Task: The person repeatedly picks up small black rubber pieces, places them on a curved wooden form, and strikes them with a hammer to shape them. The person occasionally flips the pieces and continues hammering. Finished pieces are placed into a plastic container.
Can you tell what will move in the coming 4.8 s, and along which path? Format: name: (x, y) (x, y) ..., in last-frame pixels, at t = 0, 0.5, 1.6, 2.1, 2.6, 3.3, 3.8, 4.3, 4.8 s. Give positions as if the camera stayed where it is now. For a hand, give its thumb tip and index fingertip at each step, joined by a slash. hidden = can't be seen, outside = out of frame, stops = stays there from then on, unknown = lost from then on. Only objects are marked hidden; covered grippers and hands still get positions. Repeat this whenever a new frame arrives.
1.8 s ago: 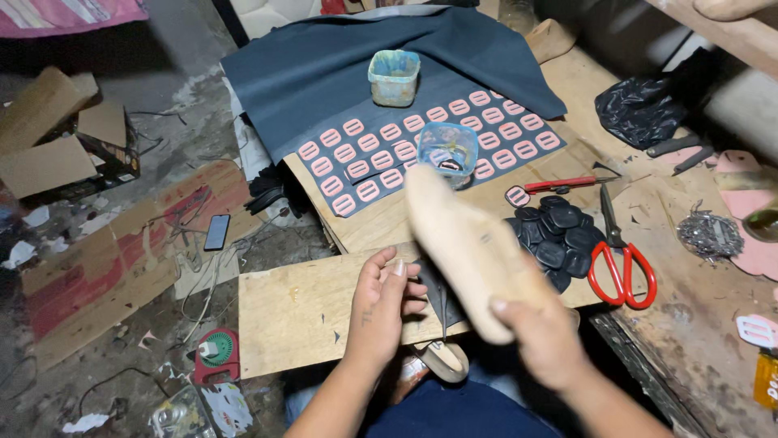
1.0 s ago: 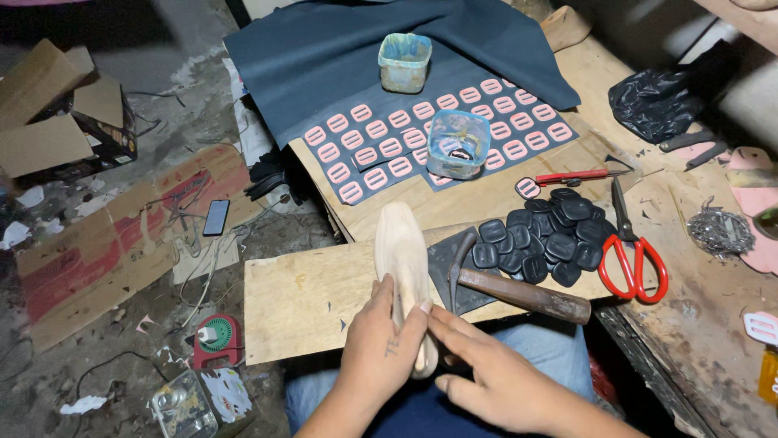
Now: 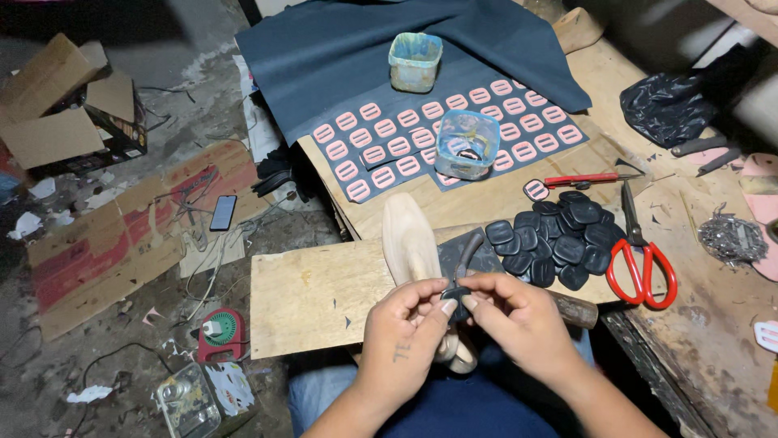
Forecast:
wooden-handled hammer: (553, 303) (553, 303) (553, 303) (553, 303) (553, 303) (553, 303) (491, 288) (500, 271) (483, 338)
black rubber buckle piece: (455, 302) (439, 301) (445, 303) (456, 305) (457, 310) (448, 319) (422, 310) stops
left hand: (450, 307)/(452, 290) (430, 315)/(429, 286) (434, 313)/(437, 287) (444, 321)/(449, 313) (450, 326)/(452, 316) (448, 331)/(438, 308) (418, 325)/(419, 311) (431, 322)/(419, 299) (431, 322)/(418, 292)
right hand: (472, 304)/(461, 285) (463, 321)/(457, 298) (468, 307)/(459, 297) (483, 302)/(474, 297) (469, 311)/(474, 292) (467, 337)/(458, 324) (505, 312)/(511, 278) (519, 307)/(525, 273) (502, 348)/(499, 315)

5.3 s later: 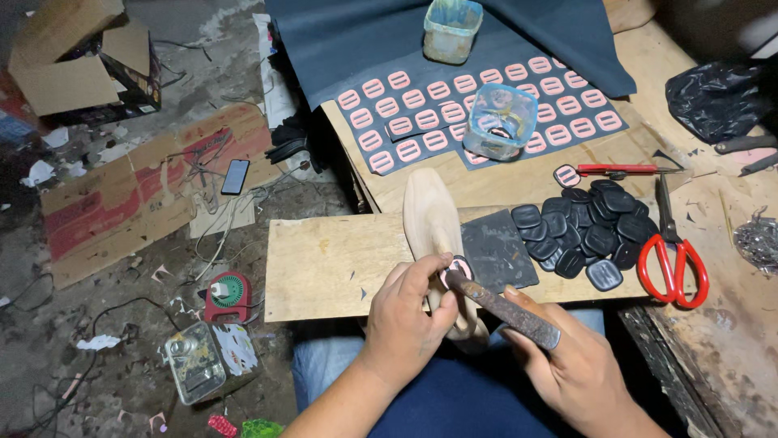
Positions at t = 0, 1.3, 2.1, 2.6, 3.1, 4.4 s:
light wooden shoe last: (435, 238) (437, 254) outside outside hidden hidden
wooden-handled hammer: (504, 311) (557, 265) (557, 265) (557, 265) (557, 265) (500, 338)
black rubber buckle piece: (455, 273) (402, 264) (379, 268) (397, 275) (421, 271) (446, 272)
left hand: (451, 295)/(444, 256) (390, 272)/(394, 258) (387, 276)/(373, 246) (402, 278)/(396, 259) (421, 274)/(415, 261) (440, 277)/(442, 258)
right hand: (511, 333)/(509, 294) (436, 355)/(455, 276) outside outside unknown

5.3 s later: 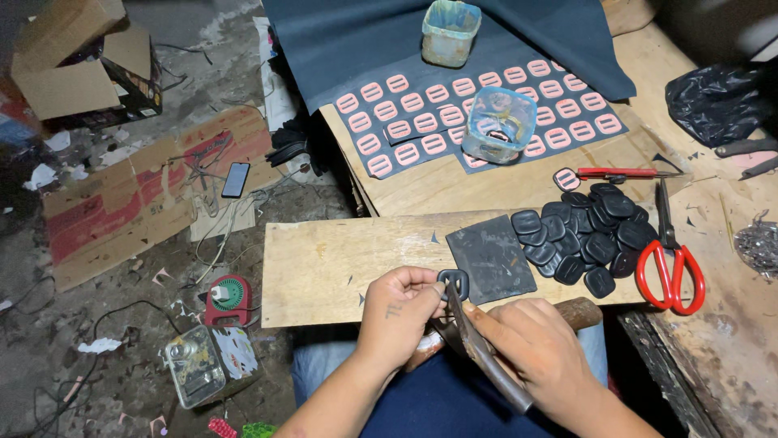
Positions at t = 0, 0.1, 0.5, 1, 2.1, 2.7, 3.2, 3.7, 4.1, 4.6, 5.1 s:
wooden-handled hammer: (489, 350) (487, 351) (497, 347) (487, 349) (495, 349) (545, 342) (541, 334) (491, 302) (495, 318) (488, 311) (490, 319)
black rubber buckle piece: (452, 285) (453, 287) (448, 292) (457, 292) (452, 312) (434, 273) (440, 296) (451, 299) stops
left hand: (439, 287)/(442, 280) (444, 292)/(446, 286) (442, 301)/(446, 283) (446, 306)/(450, 287) (441, 319)/(448, 297) (434, 305)/(435, 280) (437, 327)/(434, 304) (455, 316)/(447, 276) stops
right hand: (483, 353)/(471, 310) (484, 353)/(466, 309) (491, 352)/(478, 310) (477, 345)/(468, 301) (487, 358)/(473, 320) (516, 349)/(523, 328) (531, 369)/(535, 340) (497, 330)/(490, 296) (512, 351)/(494, 306) (497, 339)/(484, 296) (503, 347)/(493, 311)

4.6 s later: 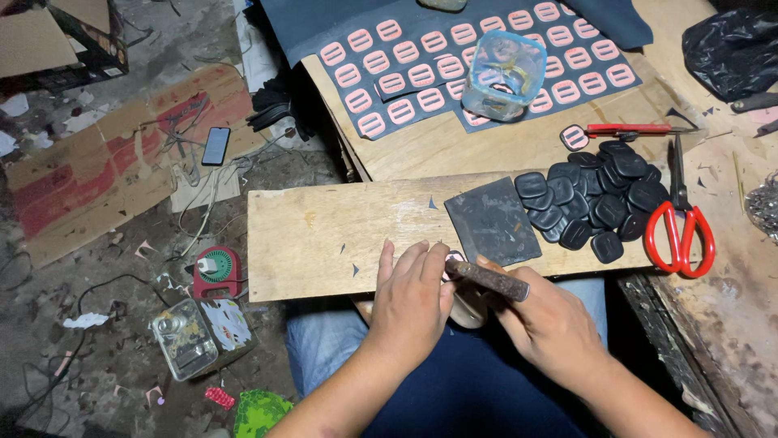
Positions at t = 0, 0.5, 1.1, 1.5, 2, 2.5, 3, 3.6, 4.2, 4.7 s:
wooden-handled hammer: (489, 280) (490, 288) (482, 256) (502, 271) (494, 278) (502, 267) (538, 326) (511, 342) (516, 329) (516, 320)
black rubber buckle piece: (452, 264) (453, 265) (446, 272) (447, 265) (448, 267) (452, 268) (445, 268) (470, 280) (456, 273) (476, 287)
left hand: (449, 291)/(444, 246) (449, 290)/(441, 247) (449, 286)/(439, 240) (450, 285)/(440, 246) (451, 293)/(450, 276) (453, 293)/(450, 278) (441, 273)/(439, 254) (454, 286)/(464, 272) (446, 273)/(453, 258) (451, 296)/(469, 284)
right hand: (497, 308)/(484, 265) (502, 315)/(492, 279) (480, 292)/(474, 264) (494, 299)/(490, 267) (495, 307)/(486, 274) (511, 290)/(497, 263) (513, 329)/(513, 302) (502, 343)/(490, 311) (499, 329)/(492, 298) (493, 333)/(486, 306)

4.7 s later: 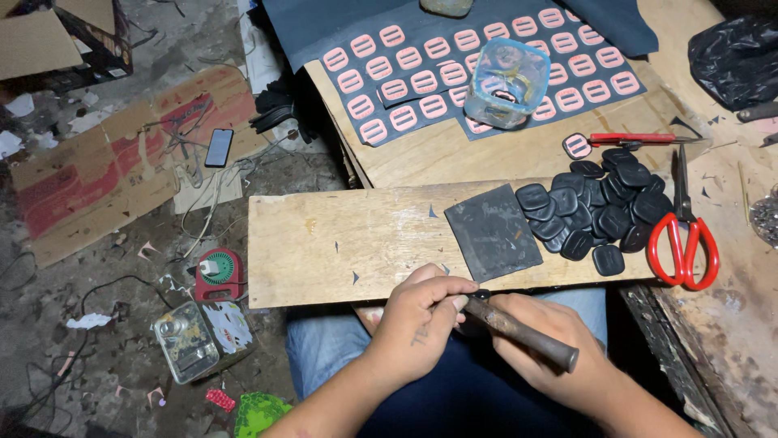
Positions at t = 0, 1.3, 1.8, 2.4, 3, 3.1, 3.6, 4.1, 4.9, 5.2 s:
wooden-handled hammer: (518, 331) (490, 279) (479, 270) (467, 290) (479, 281) (496, 271) (544, 262) (561, 268) stops
black rubber buckle piece: (478, 296) (449, 278) (446, 276) (441, 270) (445, 277) (450, 279) (439, 265) (455, 272) (507, 98) (507, 98)
left hand: (453, 305)/(471, 293) (452, 299)/(447, 283) (452, 303)/(455, 285) (449, 302)/(449, 294) (453, 301)/(455, 290) (454, 302)/(455, 288) (427, 260)/(436, 256) (436, 267)/(448, 262) (446, 278)/(442, 255) (451, 278)/(446, 253)
right hand: (495, 344)/(488, 316) (493, 310)/(492, 279) (485, 299)/(483, 263) (486, 313)/(469, 268) (476, 294)/(473, 253) (492, 283)/(490, 237) (497, 257)/(493, 229) (475, 272)/(466, 258) (518, 205)/(541, 184) (519, 209)/(526, 199)

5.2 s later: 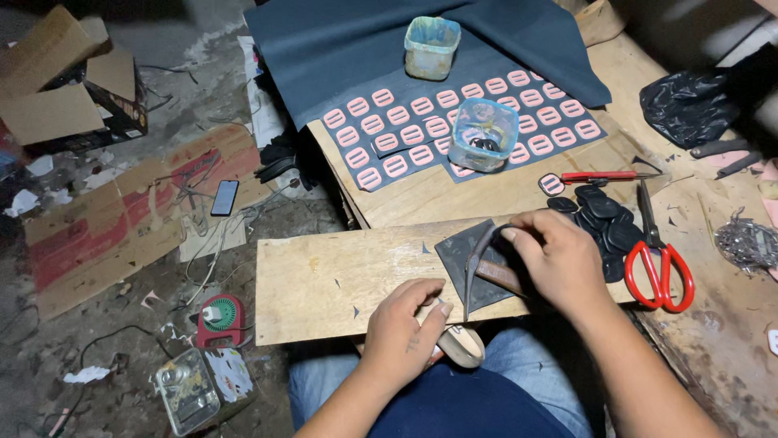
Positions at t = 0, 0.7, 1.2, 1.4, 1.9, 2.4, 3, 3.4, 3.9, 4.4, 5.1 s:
wooden-handled hammer: (508, 277) (508, 277) (508, 277) (508, 277) (508, 277) (508, 277) (501, 277) (495, 286) (461, 315) (454, 311) (463, 316)
black rubber buckle piece: (511, 234) (454, 305) (450, 311) (449, 308) (446, 314) (454, 318) (433, 306) (436, 309) (429, 310) (429, 311) (436, 305)
left hand: (446, 309)/(441, 285) (451, 320)/(452, 305) (451, 322)/(450, 293) (450, 319)/(448, 295) (438, 317)/(441, 296) (445, 325)/(451, 307) (427, 324)/(431, 309) (438, 336)/(438, 313) (438, 330)/(428, 290) (437, 329)/(418, 282) (444, 326)/(428, 285)
right hand: (505, 242)/(511, 232) (462, 313)/(457, 297) (464, 327)/(452, 311) (464, 328)/(456, 317) (462, 328)/(460, 327) (471, 322)/(468, 322) (502, 304)/(510, 265) (508, 321)/(506, 291) (492, 346)/(479, 300) (484, 342)/(470, 299) (487, 350)/(482, 319)

